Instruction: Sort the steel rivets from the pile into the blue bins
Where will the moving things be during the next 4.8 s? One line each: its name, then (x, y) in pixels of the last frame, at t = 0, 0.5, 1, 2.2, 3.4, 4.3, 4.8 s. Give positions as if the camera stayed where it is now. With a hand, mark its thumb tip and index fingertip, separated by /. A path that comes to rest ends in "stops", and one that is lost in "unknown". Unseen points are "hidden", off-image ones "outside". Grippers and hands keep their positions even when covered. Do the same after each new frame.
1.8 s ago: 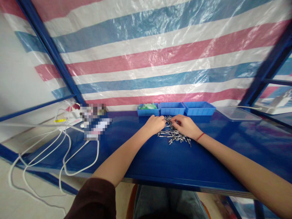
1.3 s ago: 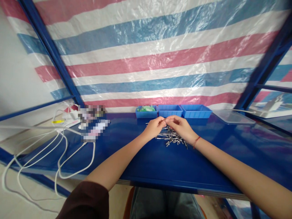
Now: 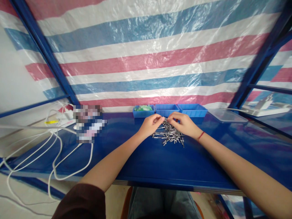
steel rivet: hidden hidden hidden hidden (165, 121) (166, 119) (171, 110)
left hand: (164, 119)/(163, 121) (159, 128)/(163, 129) (156, 131)/(158, 132) (160, 132)/(159, 132) (165, 123)/(164, 121) (165, 122)/(164, 121) (163, 120)/(163, 118)
right hand: (170, 119)/(169, 123) (171, 107)/(173, 110) (175, 117)/(173, 119) (166, 125)/(166, 129) (165, 121)/(165, 122) (170, 121)/(167, 122) (171, 112)/(170, 115)

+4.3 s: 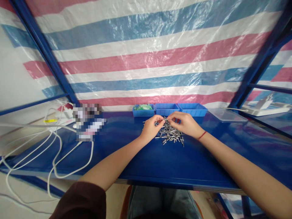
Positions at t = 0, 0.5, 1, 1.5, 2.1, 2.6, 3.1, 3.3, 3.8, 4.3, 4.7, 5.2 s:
steel rivet: (166, 119) (170, 110) hidden hidden hidden hidden hidden hidden hidden hidden hidden hidden
steel rivet: hidden hidden hidden hidden hidden hidden (167, 120) (166, 120) (166, 121) (165, 120) (166, 119) (167, 114)
left hand: (164, 121)/(164, 121) (162, 119)/(163, 117) (166, 129)/(170, 129) (163, 128)/(167, 128) (162, 127)/(165, 127) (164, 128)/(165, 127) (164, 121)/(166, 120) (164, 120)/(167, 120) (166, 122)/(166, 123) (167, 123)/(165, 122) (165, 121)/(164, 120) (162, 118)/(162, 118)
right hand: (170, 121)/(167, 122) (171, 111)/(170, 114) (172, 112)/(172, 114) (177, 117)/(177, 120) (174, 118)/(173, 122) (172, 121)/(171, 125) (168, 123)/(168, 124) (166, 122)/(165, 124) (166, 120)/(166, 121) (166, 122)/(164, 123) (168, 121)/(165, 120) (169, 114)/(166, 117)

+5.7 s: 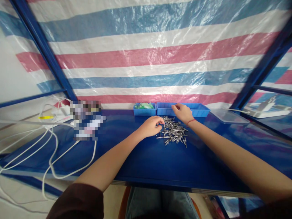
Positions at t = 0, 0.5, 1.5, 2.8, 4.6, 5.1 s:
left hand: (159, 126)/(164, 125) (167, 135)/(166, 136) (165, 124)/(165, 125) (165, 122)/(166, 122) (164, 118)/(167, 118) (165, 117)/(166, 118)
right hand: (172, 106)/(172, 109) (176, 117)/(173, 120) (168, 126)/(166, 128) (169, 121)/(171, 124) unknown

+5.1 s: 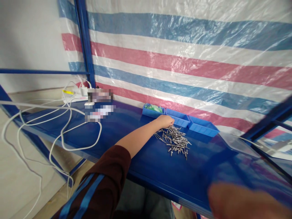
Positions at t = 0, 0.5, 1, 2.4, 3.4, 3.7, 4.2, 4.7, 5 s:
left hand: (172, 124)/(172, 125) (173, 124)/(177, 120) (176, 125)/(177, 123) (169, 123)/(174, 124) (172, 126)/(172, 127) (173, 124)/(175, 124) (174, 125)/(175, 125) (179, 126)/(179, 126) (180, 127)/(180, 127)
right hand: (197, 179)/(192, 172) (176, 124)/(173, 125) (179, 123)/(176, 127) (184, 121)/(182, 121) (178, 128)/(177, 130) (179, 128)/(177, 129) (179, 126)/(178, 124) (180, 122)/(179, 122) (180, 125)/(177, 125)

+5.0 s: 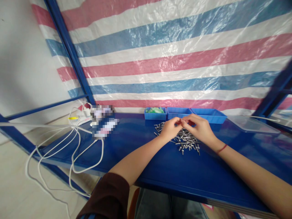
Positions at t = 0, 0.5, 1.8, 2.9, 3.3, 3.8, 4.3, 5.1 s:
steel rivet: hidden hidden hidden (179, 118) (180, 117) (181, 110) hidden hidden
left hand: (184, 124)/(184, 123) (182, 121)/(181, 120) (176, 125)/(175, 127) (181, 121)/(180, 120) (178, 119)/(178, 117) (167, 122)/(170, 119) (176, 121)/(179, 122) (182, 118)/(183, 119)
right hand: (183, 122)/(181, 123) (187, 122)/(182, 121) (184, 121)/(183, 122) (182, 120)/(178, 120) (184, 119)/(182, 121) (182, 110)/(184, 112) (188, 120)/(186, 121) (187, 119)/(185, 120)

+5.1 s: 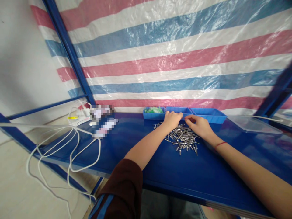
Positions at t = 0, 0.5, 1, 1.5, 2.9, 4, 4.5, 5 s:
steel rivet: (183, 116) (179, 117) (177, 119) (178, 119) hidden hidden hidden hidden
left hand: (180, 118)/(182, 119) (179, 120)/(180, 119) (180, 122)/(180, 122) (177, 120)/(175, 120) (171, 124)/(171, 128) (170, 125)/(171, 127) (170, 126)/(171, 127) (173, 121)/(174, 121)
right hand: (185, 119)/(184, 120) (178, 117)/(179, 118) (178, 118)/(177, 119) (179, 119)/(178, 119) (181, 123)/(178, 125) stops

